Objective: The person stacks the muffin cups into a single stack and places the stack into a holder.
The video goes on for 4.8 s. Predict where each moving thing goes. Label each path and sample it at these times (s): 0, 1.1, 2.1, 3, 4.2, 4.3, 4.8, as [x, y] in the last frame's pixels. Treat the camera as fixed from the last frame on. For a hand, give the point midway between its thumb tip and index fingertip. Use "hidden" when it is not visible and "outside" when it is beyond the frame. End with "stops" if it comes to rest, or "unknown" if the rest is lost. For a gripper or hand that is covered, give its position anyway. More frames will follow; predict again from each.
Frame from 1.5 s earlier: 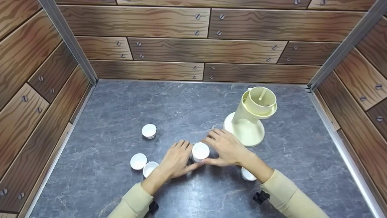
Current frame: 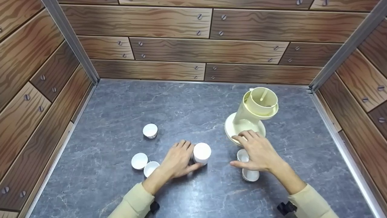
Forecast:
white paper muffin cup: [243, 156] [243, 156] [244, 156] [243, 155] [237, 149] [236, 148] [231, 146]
right hand: [236, 151] [248, 157] [247, 157] [247, 156] [241, 151] [240, 150] [235, 148]

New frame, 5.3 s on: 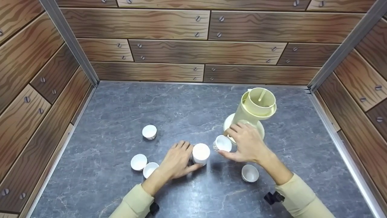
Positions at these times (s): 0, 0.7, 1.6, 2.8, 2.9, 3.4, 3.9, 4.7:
white paper muffin cup: [223, 144] [213, 144] [205, 147] [202, 150] stops
right hand: [227, 146] [218, 147] [210, 149] [207, 152] stops

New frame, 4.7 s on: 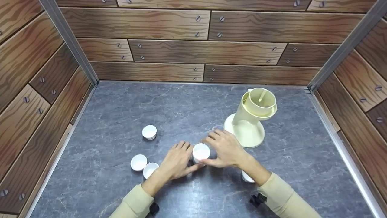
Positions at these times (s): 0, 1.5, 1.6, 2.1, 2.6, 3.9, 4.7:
white paper muffin cup: [247, 177] [247, 177] [247, 177] [247, 177] [247, 177] [249, 174] [243, 167]
right hand: [207, 153] [237, 159] [239, 160] [246, 166] [248, 173] [252, 175] [246, 169]

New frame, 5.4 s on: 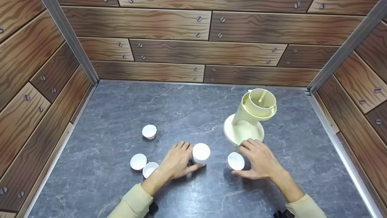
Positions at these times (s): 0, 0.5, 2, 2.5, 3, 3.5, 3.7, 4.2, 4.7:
white paper muffin cup: [236, 161] [229, 157] [209, 149] [205, 148] [203, 150] [202, 150] stops
right hand: [239, 164] [232, 160] [213, 151] [209, 151] [208, 152] [206, 154] stops

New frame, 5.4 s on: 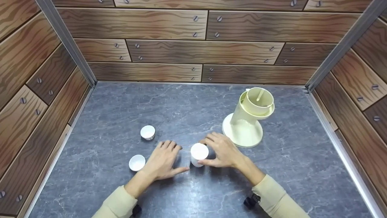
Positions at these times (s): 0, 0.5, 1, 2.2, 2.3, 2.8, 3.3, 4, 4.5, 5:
white paper muffin cup: [149, 170] [149, 170] [149, 170] [150, 172] [150, 171] [154, 171] [161, 170] [174, 168] [180, 166] [186, 164]
left hand: [191, 159] [179, 163] [164, 166] [157, 172] [157, 172] [160, 172] [167, 171] [180, 169] [186, 167] [191, 166]

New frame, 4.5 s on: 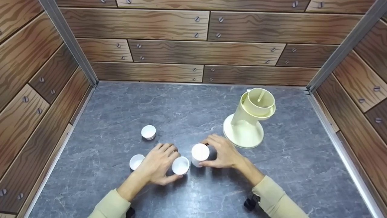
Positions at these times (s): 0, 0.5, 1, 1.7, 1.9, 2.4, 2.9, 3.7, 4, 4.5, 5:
white paper muffin cup: [181, 166] [186, 164] [192, 161] [196, 155] [198, 153] stops
left hand: [187, 167] [192, 166] [197, 163] [201, 155] stops

